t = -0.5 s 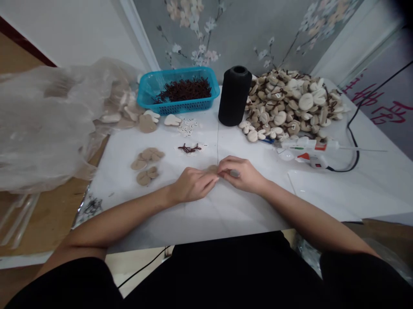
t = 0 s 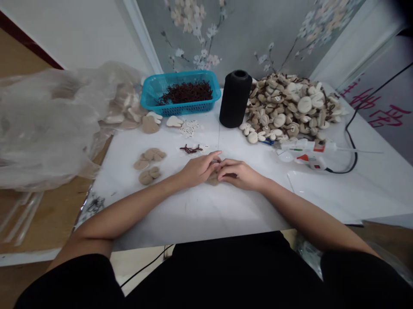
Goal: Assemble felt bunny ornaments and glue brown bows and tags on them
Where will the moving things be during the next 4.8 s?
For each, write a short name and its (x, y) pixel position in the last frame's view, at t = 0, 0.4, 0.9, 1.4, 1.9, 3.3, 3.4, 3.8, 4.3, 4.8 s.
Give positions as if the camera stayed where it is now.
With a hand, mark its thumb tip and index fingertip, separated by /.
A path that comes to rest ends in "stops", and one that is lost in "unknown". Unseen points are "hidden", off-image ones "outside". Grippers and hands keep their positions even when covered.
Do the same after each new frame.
tan and cream felt bunny ornament: (214, 175) (216, 171) (215, 168) (219, 169) (218, 163) (218, 149) (218, 150) (218, 161) (220, 179) (219, 179)
left hand: (216, 164)/(221, 159) (213, 166)/(208, 170) (209, 158)/(203, 166) (215, 166)/(201, 165) (211, 165)/(206, 167) (214, 161)/(214, 160) (214, 161)/(215, 160) (217, 168)/(219, 170) (216, 169)/(222, 173) (220, 170)/(220, 174)
right hand: (221, 179)/(219, 182) (223, 172)/(222, 173) (225, 170)/(224, 171) (225, 167)/(224, 168) (224, 165)/(220, 157) (219, 155)/(222, 159) (220, 156)/(222, 159) (226, 167)/(228, 169) (230, 182)/(230, 183) (231, 182)/(229, 185)

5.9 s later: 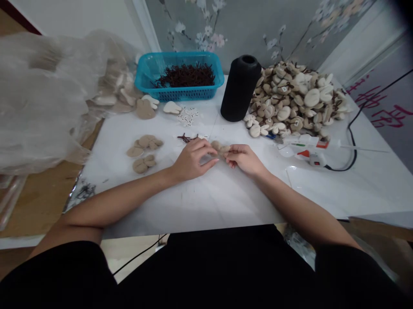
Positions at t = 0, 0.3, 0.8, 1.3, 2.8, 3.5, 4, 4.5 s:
tan and cream felt bunny ornament: (220, 149) (222, 143) (222, 141) (219, 173) (211, 161) (223, 151) (233, 138) (224, 148)
left hand: (219, 161)/(217, 156) (219, 161)/(223, 151) (218, 162)/(224, 152) (217, 162)/(224, 160) (218, 147)/(194, 151) (238, 121)/(227, 126) (226, 123)/(215, 127) (219, 147)/(215, 145)
right hand: (224, 156)/(225, 157) (226, 151)/(227, 152) (227, 147)/(230, 149) (230, 176)/(229, 176) (214, 158)/(215, 165) (224, 147)/(232, 157) (236, 134)/(241, 146) (224, 146)/(226, 152)

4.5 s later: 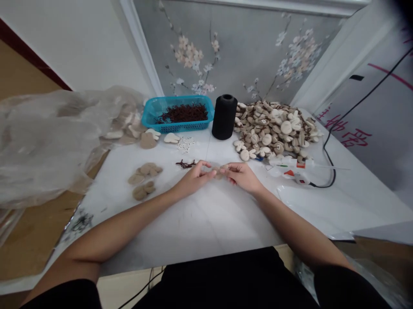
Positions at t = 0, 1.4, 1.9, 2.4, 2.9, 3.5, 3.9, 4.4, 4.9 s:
tan and cream felt bunny ornament: (221, 173) (214, 172) (218, 183) (221, 186) (222, 181) (223, 185) (226, 186) (220, 179) (220, 185)
left hand: (216, 172)/(212, 170) (214, 175)/(205, 180) (214, 186)/(211, 189) (215, 192)/(212, 190) (219, 188)/(221, 176) (218, 191)/(218, 193) (217, 193)/(217, 195) (222, 184)/(219, 175) (213, 185)/(220, 187)
right hand: (220, 171)/(223, 176) (221, 180)/(217, 180) (225, 176)/(223, 178) (224, 178)/(224, 181) (224, 175)/(227, 177) (224, 178)/(225, 182) (224, 179)/(226, 183) (227, 176)/(226, 178) (224, 178)/(222, 180)

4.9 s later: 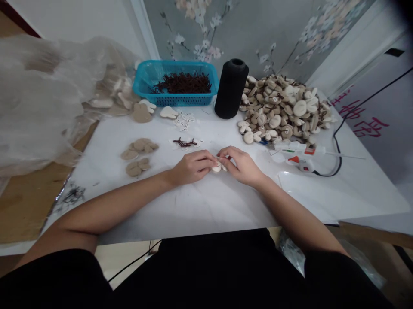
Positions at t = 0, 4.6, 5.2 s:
blue thread snips: (264, 142) (264, 142) (250, 137)
right hand: (222, 159)/(221, 161) (234, 243)/(242, 253) (259, 137)/(258, 134)

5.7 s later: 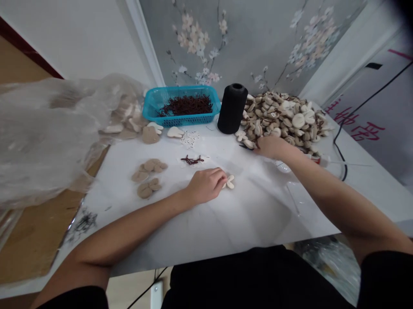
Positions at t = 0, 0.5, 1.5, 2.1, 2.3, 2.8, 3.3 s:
blue thread snips: (248, 147) (260, 147) (242, 182) (238, 181) stops
right hand: (255, 151)/(260, 148) (265, 148)/(267, 151) (248, 185)/(240, 185) (244, 185)/(236, 180) stops

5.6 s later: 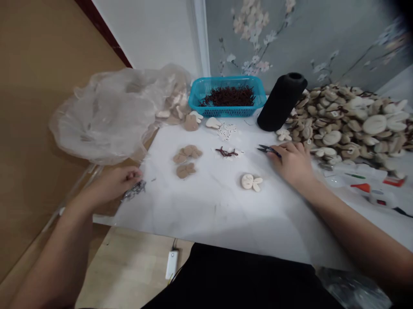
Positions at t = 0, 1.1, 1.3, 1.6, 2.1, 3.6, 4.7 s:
tan and cream felt bunny ornament: (252, 182) (255, 175) (255, 175) (256, 176) (255, 175) (246, 158) (250, 161)
blue thread snips: (270, 150) (269, 142) (271, 143) stops
white hot glue gun: (371, 184) (371, 184) (371, 184) (371, 184) (371, 184) (299, 167) (297, 170)
right hand: (272, 153)/(271, 148) (271, 140)/(275, 134) (272, 147)/(270, 142) (262, 170)/(259, 169) (260, 169)/(258, 171) (284, 172)/(310, 191) (286, 176)/(297, 190)

